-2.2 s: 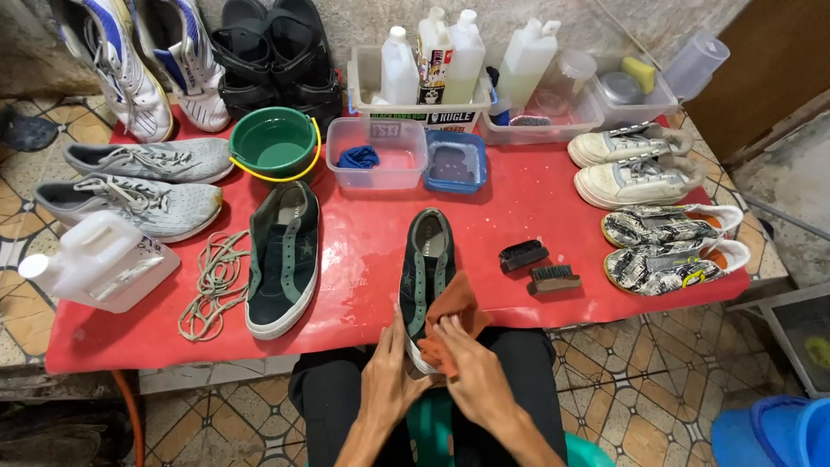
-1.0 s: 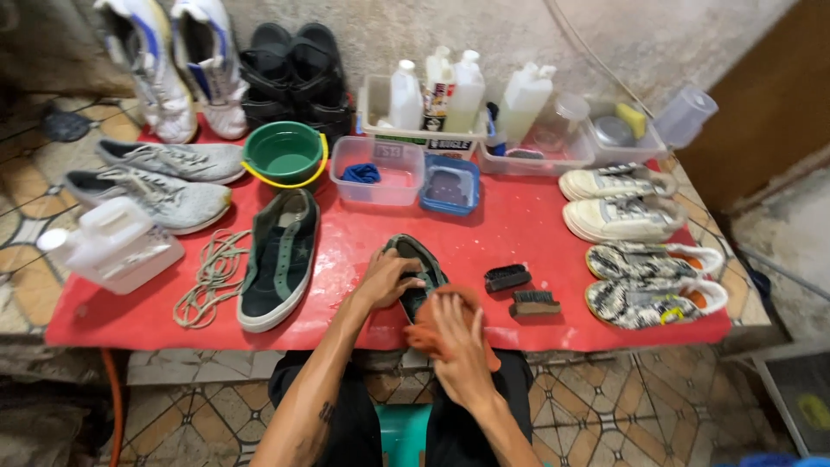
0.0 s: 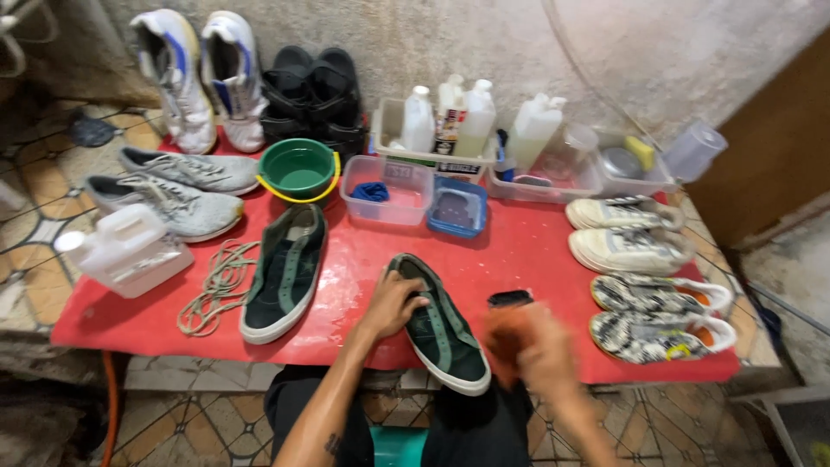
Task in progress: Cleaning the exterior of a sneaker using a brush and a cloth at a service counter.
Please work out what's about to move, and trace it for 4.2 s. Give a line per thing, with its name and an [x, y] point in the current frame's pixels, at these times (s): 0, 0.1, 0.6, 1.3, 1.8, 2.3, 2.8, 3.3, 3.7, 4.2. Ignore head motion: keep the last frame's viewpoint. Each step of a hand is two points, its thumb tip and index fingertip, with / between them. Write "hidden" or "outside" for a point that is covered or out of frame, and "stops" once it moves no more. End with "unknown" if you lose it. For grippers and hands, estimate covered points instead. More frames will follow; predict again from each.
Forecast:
black and green sneaker: [438, 326] [438, 325] [439, 325] [432, 317] [424, 310] [427, 315] [427, 311] [430, 313] [428, 316] [426, 329]
orange cloth: [511, 340] [554, 323] [551, 263] stops
wooden scrub brush: [533, 329] [533, 329] [533, 329] [547, 332] [537, 305] [465, 196] [456, 187] [461, 207] [466, 210] [471, 275]
left hand: [430, 301]/[427, 292] [430, 298]/[425, 293] [430, 300]/[424, 293] [416, 305]/[406, 291] [411, 335]/[400, 294] [412, 343]/[406, 309] [411, 340]/[406, 306] [411, 340]/[407, 308] [411, 343]/[406, 310] [413, 325]/[403, 312]
right hand: [534, 357]/[493, 322] [567, 307]/[552, 277] [546, 271]/[565, 238] [519, 333]/[559, 323] [513, 325]/[560, 300] [453, 214]/[473, 190] [448, 204]/[469, 184] [453, 225]/[477, 211] [457, 226]/[479, 213] [463, 299]/[481, 271]

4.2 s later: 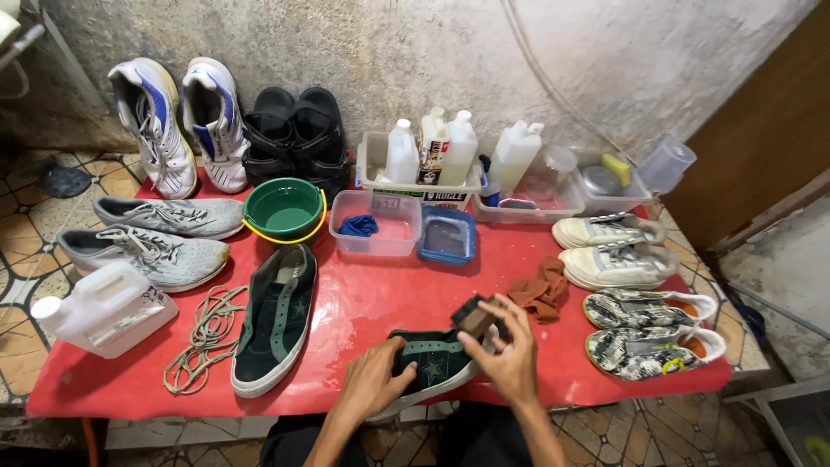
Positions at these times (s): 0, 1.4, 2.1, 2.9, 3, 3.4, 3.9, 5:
black and green sneaker: [428, 368] [426, 372] [427, 364] [417, 340] [414, 337] [417, 338] stops
wooden scrub brush: [473, 318] [454, 371] [447, 367] [438, 352] [446, 338] stops
left hand: [414, 365]/[403, 351] [417, 364]/[422, 352] [422, 344]/[432, 336] [414, 323]/[424, 319] [412, 318]/[420, 317] [416, 319]/[421, 321] [417, 319]/[423, 323] [420, 324]/[425, 325]
right hand: [464, 337]/[480, 306] [441, 398]/[452, 364] [429, 401]/[447, 361] [419, 379]/[437, 345] [426, 361]/[447, 333] [419, 364]/[440, 333] [424, 358]/[444, 330] [425, 365]/[448, 332]

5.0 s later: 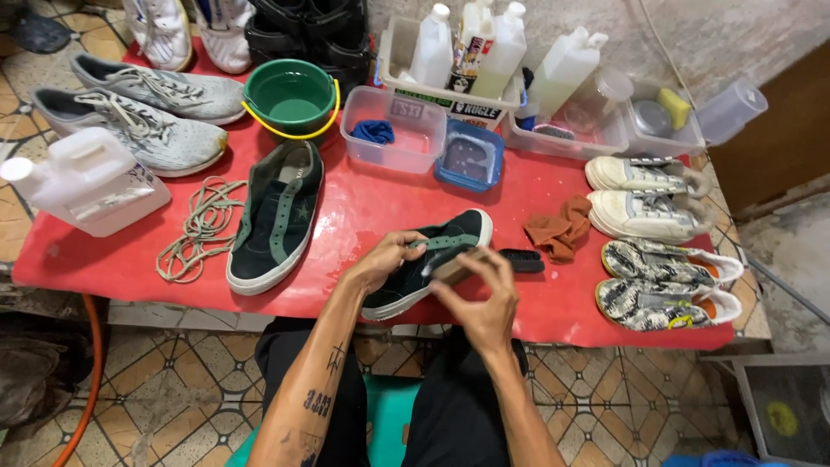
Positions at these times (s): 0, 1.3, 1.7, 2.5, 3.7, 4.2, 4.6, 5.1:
wooden scrub brush: [455, 266] [471, 271] [459, 278] [443, 288] [462, 281] [466, 280] [456, 279] [454, 280]
right hand: [431, 288]/[460, 258] [444, 290]/[472, 264] [432, 305]/[459, 275] [422, 317]/[445, 284] [438, 303]/[463, 278] stops

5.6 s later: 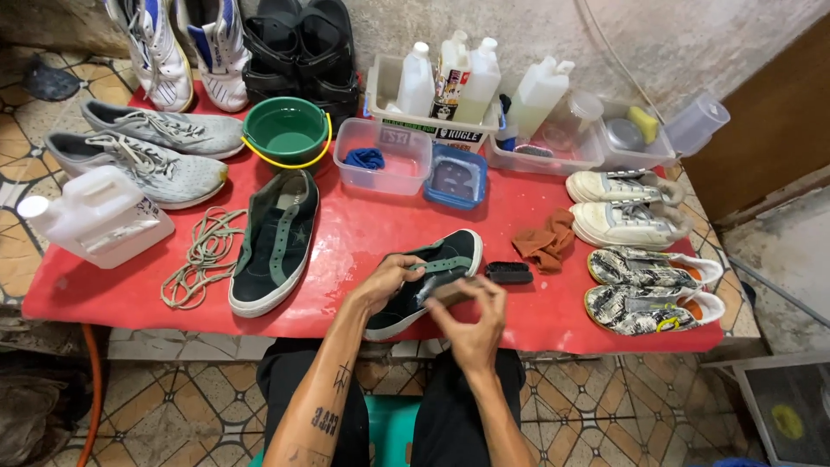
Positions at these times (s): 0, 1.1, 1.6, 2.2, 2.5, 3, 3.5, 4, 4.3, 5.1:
wooden scrub brush: [450, 291] [466, 286] [449, 299] [458, 296] [445, 306] [456, 296] [464, 293] [468, 292] [456, 296] [448, 304]
right hand: [429, 305]/[457, 286] [442, 302]/[465, 277] [426, 326]/[445, 284] [440, 317]/[457, 286] [426, 333]/[443, 297] [433, 318]/[457, 291] [437, 309]/[467, 285] [437, 313]/[466, 287] [431, 315]/[460, 289] [431, 332]/[446, 297]

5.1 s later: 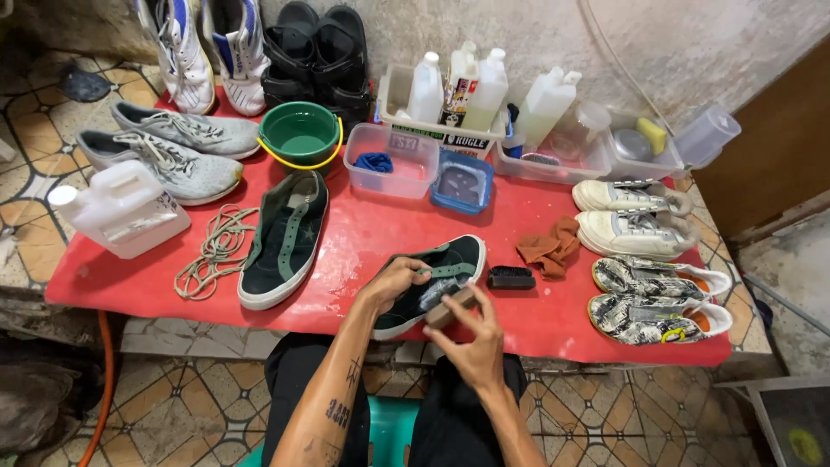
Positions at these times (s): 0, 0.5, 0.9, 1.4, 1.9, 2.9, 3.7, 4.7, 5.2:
wooden scrub brush: [446, 304] [464, 295] [447, 299] [435, 302] [433, 301] [447, 297] [454, 296] [446, 313] [434, 309]
right hand: [429, 331]/[445, 296] [438, 322]/[466, 285] [429, 327]/[453, 291] [418, 333]/[442, 293] [416, 330]/[437, 294] [425, 320]/[454, 286] [430, 315]/[457, 287] [433, 333]/[454, 299] [416, 338]/[441, 299]

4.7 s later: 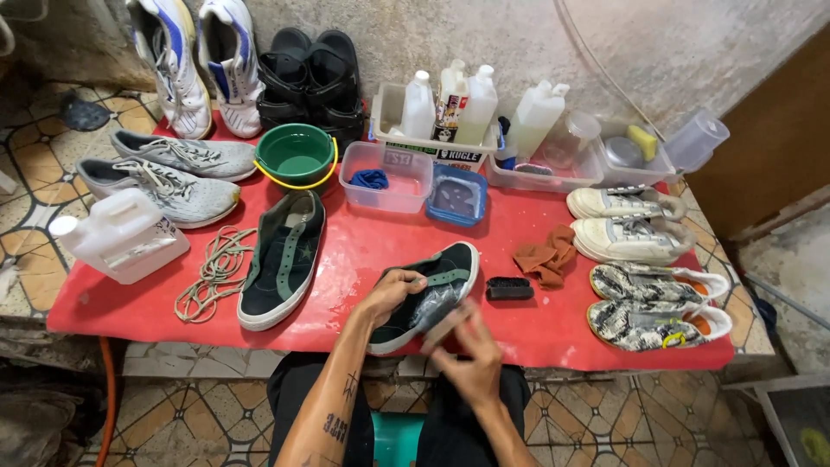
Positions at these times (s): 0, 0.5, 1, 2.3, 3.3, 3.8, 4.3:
wooden scrub brush: [445, 326] [433, 322] [437, 310] [451, 304] [437, 317] [460, 305] [453, 309]
right hand: [433, 346]/[452, 312] [416, 352]/[440, 313] [412, 336]/[438, 302] [430, 323]/[458, 295] [419, 345]/[441, 309] [436, 324]/[465, 297] [434, 331]/[462, 298]

